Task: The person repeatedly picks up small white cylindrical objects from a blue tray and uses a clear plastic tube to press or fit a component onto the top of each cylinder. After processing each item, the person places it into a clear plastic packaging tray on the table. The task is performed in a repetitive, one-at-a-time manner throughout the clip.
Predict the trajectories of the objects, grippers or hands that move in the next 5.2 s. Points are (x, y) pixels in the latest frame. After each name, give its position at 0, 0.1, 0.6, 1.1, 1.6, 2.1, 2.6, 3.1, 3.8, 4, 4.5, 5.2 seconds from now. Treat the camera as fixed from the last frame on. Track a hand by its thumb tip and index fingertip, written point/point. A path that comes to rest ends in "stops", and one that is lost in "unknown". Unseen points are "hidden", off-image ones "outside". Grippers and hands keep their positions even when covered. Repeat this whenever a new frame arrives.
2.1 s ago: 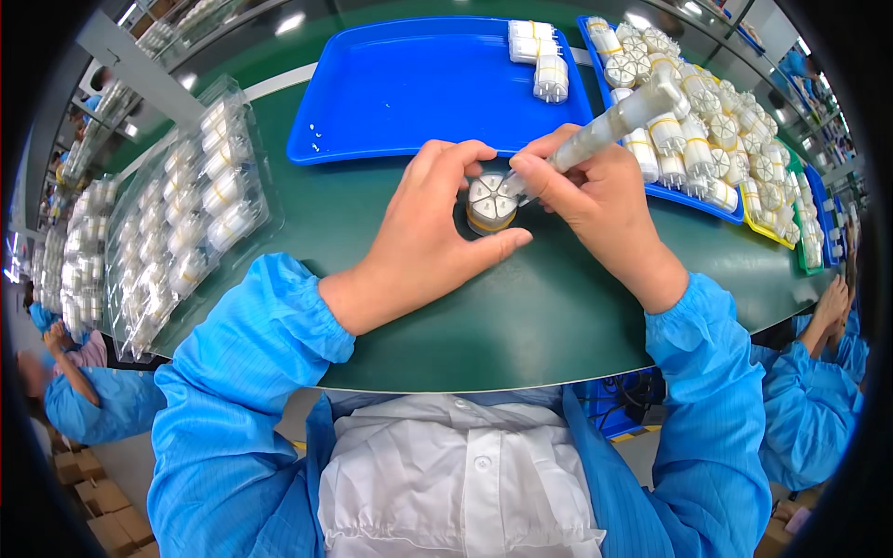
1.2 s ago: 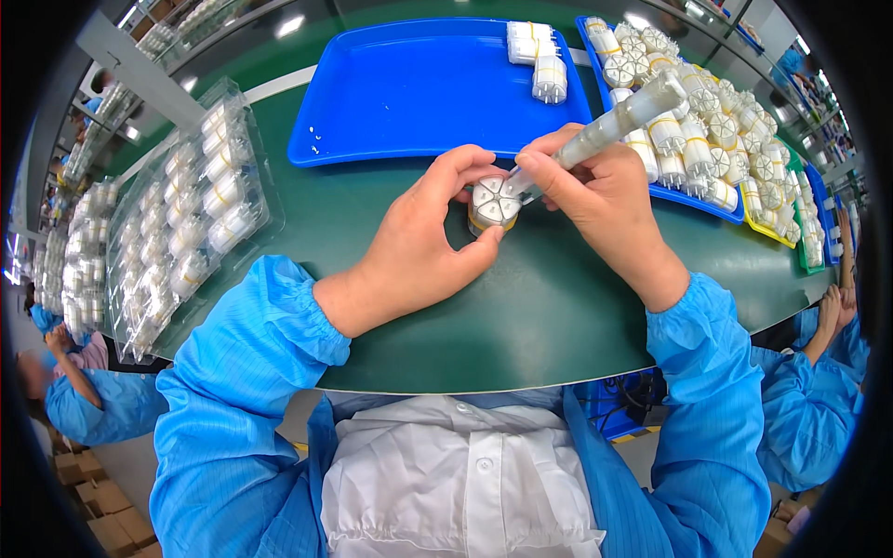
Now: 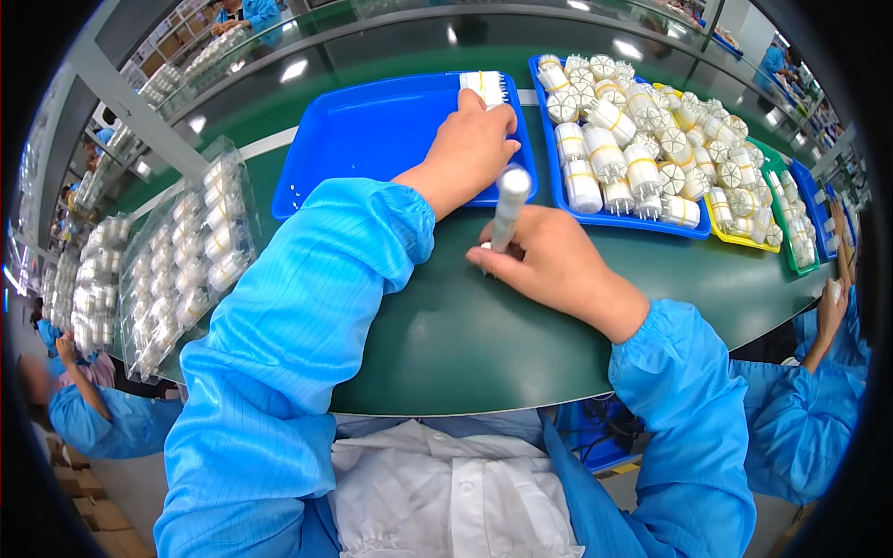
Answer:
clear plastic tube tool: (507, 216) (541, 195) (564, 187) (559, 201) (557, 195) (557, 196) (557, 193) (555, 189) (544, 214) (547, 215) (554, 217) (537, 230)
white banded cylinder: hidden hidden (334, 229) (334, 229) (334, 229) (334, 229) (334, 229) (334, 229) (303, 236) (296, 238) hidden hidden
white banded cylinder: hidden hidden (455, 259) (455, 258) (458, 259) (461, 259) (464, 259) (459, 259) (337, 221) (293, 194) hidden hidden
left hand: (510, 145)/(506, 124) (501, 147)/(497, 120) (472, 288)/(466, 229) (473, 280)/(464, 218) (469, 275)/(460, 216) (461, 276)/(459, 211) (462, 279)/(457, 208) (474, 289)/(462, 211) (355, 238)/(333, 195) (301, 189)/(282, 163) (217, 129)/(199, 132) (501, 122)/(499, 86)
right hand: (476, 256)/(498, 247) (486, 235)/(505, 227) (489, 217)/(497, 218) (483, 223)/(495, 224) (483, 225)/(491, 225) (481, 227)/(491, 222) (484, 226)/(494, 225) (486, 225)/(493, 224) (491, 231)/(501, 232) (495, 236)/(504, 234) (498, 236)/(508, 233) (473, 254)/(494, 243)

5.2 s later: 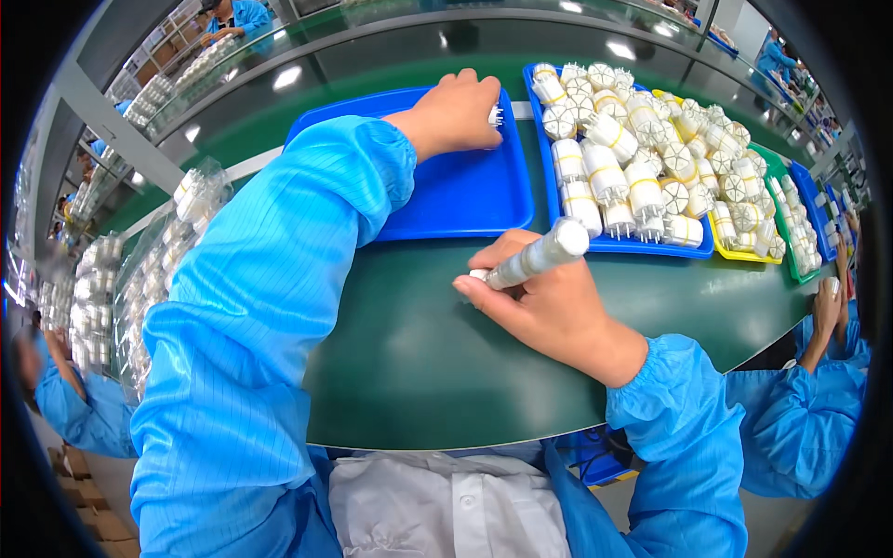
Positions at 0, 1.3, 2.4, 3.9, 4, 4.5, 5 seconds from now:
clear plastic tube tool: (530, 259) (570, 207) (551, 224) (532, 244) (532, 244) (558, 229) (590, 199)
white banded cylinder: (491, 117) (444, 284) (440, 288) (322, 273) stops
white banded cylinder: (469, 96) (469, 96) (469, 96) (469, 96) (469, 96) (467, 175) (463, 288)
left hand: (491, 135)/(488, 96) (459, 299)/(449, 236) (463, 301)/(452, 239) (346, 269)/(332, 216) (358, 212)/(347, 172) (469, 111)/(478, 89) (481, 320)/(458, 259)
right hand: (463, 288)/(486, 275) (489, 232)/(499, 231) (468, 253)/(483, 249) (466, 276)/(482, 267) (464, 273)/(482, 264) (490, 246)/(506, 237) (510, 223)/(511, 229)

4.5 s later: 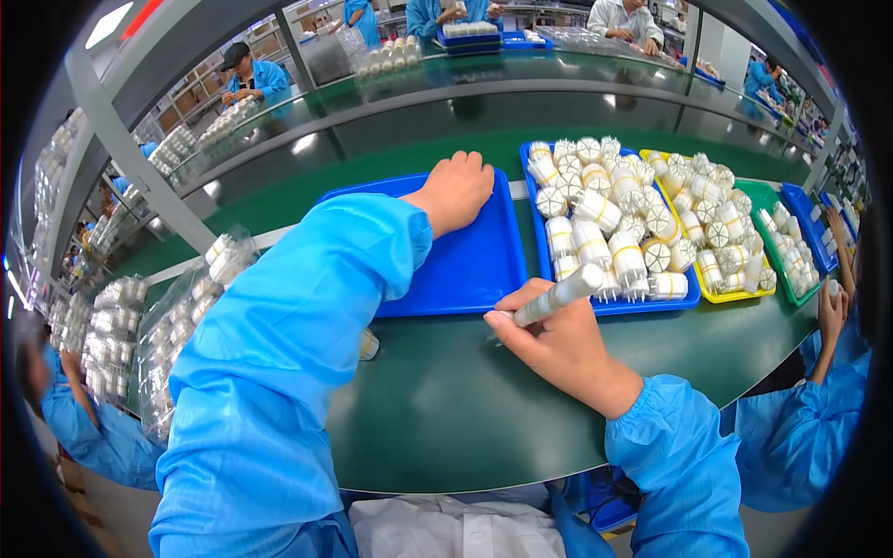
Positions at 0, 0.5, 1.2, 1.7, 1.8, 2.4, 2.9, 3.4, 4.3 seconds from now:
clear plastic tube tool: (550, 300) (571, 275) (551, 297) (553, 298) (552, 301) (553, 301) (552, 297) (554, 303) (554, 294)
white banded cylinder: (367, 345) (367, 345) (367, 345) (367, 345) (367, 345) (367, 345) (367, 345) (367, 345) (311, 351)
white banded cylinder: (472, 260) (468, 356) (470, 352) (472, 355) (473, 352) (474, 352) (474, 352) (473, 356) (311, 309)
left hand: (476, 192)/(483, 171) (486, 380)/(466, 329) (486, 370)/(467, 330) (484, 370)/(484, 319) (482, 367)/(481, 317) (474, 369)/(475, 317) (474, 367)/(473, 312) (478, 371)/(480, 318) (317, 308)/(301, 278)
right hand: (492, 317)/(506, 309) (506, 299)/(508, 303) (492, 324)/(506, 324) (489, 320)/(501, 320) (489, 321)/(500, 323) (491, 319)/(503, 320) (489, 320)/(500, 324) (488, 323)/(500, 323) (507, 309)/(517, 315)

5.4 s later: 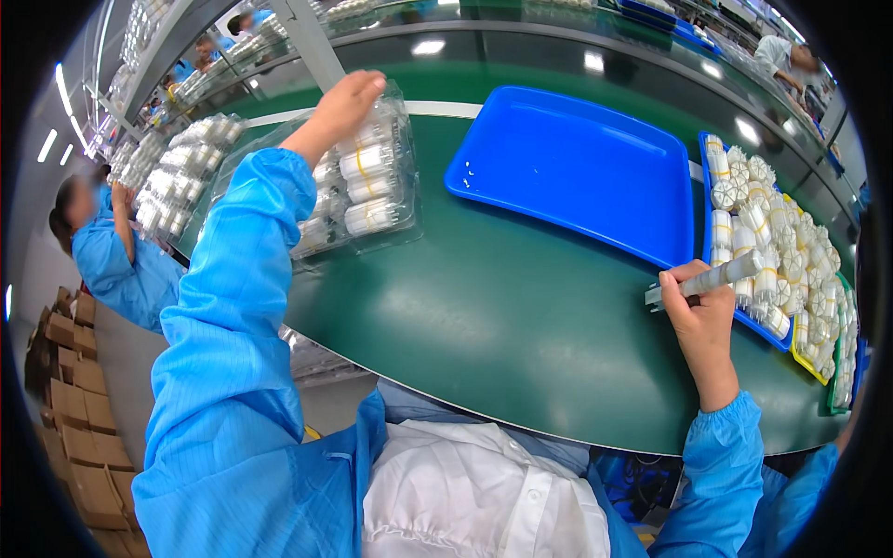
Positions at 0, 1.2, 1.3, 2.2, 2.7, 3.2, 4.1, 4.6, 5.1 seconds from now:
clear plastic tube tool: (705, 280) (697, 402) (710, 401) hidden (788, 47) (704, 315) (672, 247) (630, 287) (665, 259)
blue plastic tray: (579, 167) (717, 119) (740, 115) hidden hidden hidden hidden hidden hidden
blue tray of white cylinders: (742, 237) (742, 237) (742, 237) (742, 237) (742, 237) (755, 242) (545, 172) (556, 176) (535, 175)
white banded cylinder: hidden hidden hidden hidden hidden hidden (480, 191) (496, 197) (518, 239)
left hand: (381, 82)/(379, 72) (592, 119)/(619, 98) (623, 105)/(641, 68) (640, 269)/(647, 249) (628, 253)/(652, 240) (691, 241)/(710, 235) (546, 255)/(561, 230) (501, 198)/(501, 154) (536, 259)/(530, 219)
right hand: (664, 274)/(669, 284) (725, 344)/(730, 321) (741, 346)/(751, 325) unknown

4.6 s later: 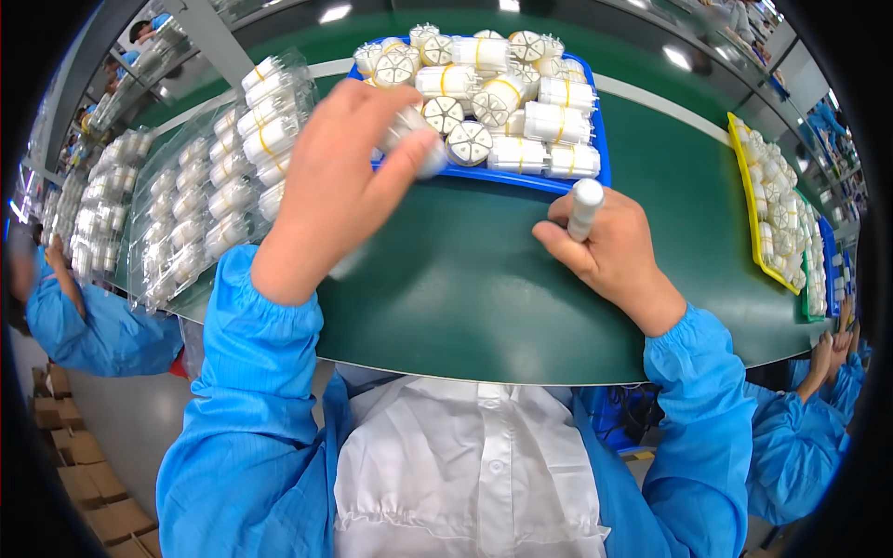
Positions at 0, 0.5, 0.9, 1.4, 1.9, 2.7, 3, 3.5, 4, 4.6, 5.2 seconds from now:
clear plastic tube tool: (582, 216) (614, 183) (661, 170) (595, 207) (627, 185) (624, 170) (613, 172) (617, 170) (624, 168) (625, 168) (644, 162)
blue tray of white cylinders: (481, 109) (461, 113) (492, 106) stops
white banded cylinder: (416, 142) (448, 184) (478, 188) (513, 233) (515, 233) (517, 229) (516, 230) (519, 227) (520, 225) (521, 223) (414, 174)
left hand: (422, 143)/(415, 95) (473, 203)/(459, 161) (493, 213)/(485, 163) (516, 262)/(527, 205) (515, 258)/(525, 201) (515, 253)/(526, 180) (516, 250)/(526, 183) (517, 250)/(525, 184) (520, 255)/(526, 183) (518, 254)/(525, 176) (425, 185)/(416, 135)
right hand: (543, 230)/(563, 223) (583, 201)/(594, 202) (620, 176)/(629, 187) (546, 234)/(552, 218) (553, 203)/(556, 198) (559, 192)/(559, 191) (549, 197)/(551, 194) (554, 193)/(557, 192) (561, 189)/(560, 184) (561, 188)/(558, 183) (581, 172)/(578, 168)

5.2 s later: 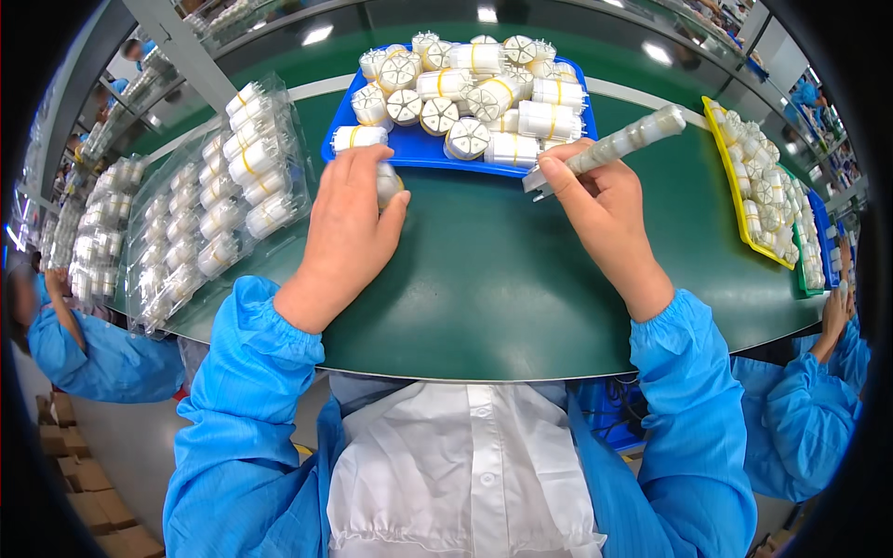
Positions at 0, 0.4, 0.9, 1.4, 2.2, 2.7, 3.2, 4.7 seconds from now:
clear plastic tube tool: (607, 149) (597, 150) (603, 158) (616, 152) (599, 159) (602, 155) (603, 154) (585, 181)
white banded cylinder: (466, 138) (471, 140) (513, 221) (511, 218) (511, 220) (513, 217) (516, 218) (171, 128)
left hand: (398, 196)/(385, 148) (472, 160)/(476, 110) (519, 248)/(520, 193) (519, 245)/(510, 174) (511, 235)/(510, 167) (515, 242)/(523, 169) (516, 244)/(519, 170) (178, 129)/(156, 124)
right hand: (545, 166)/(544, 164) (541, 169)/(542, 167) (542, 184)/(544, 179) (554, 177)/(553, 172) (539, 187)/(541, 182) (542, 184)/(542, 179) (547, 180)/(547, 177) (536, 194)/(540, 194)

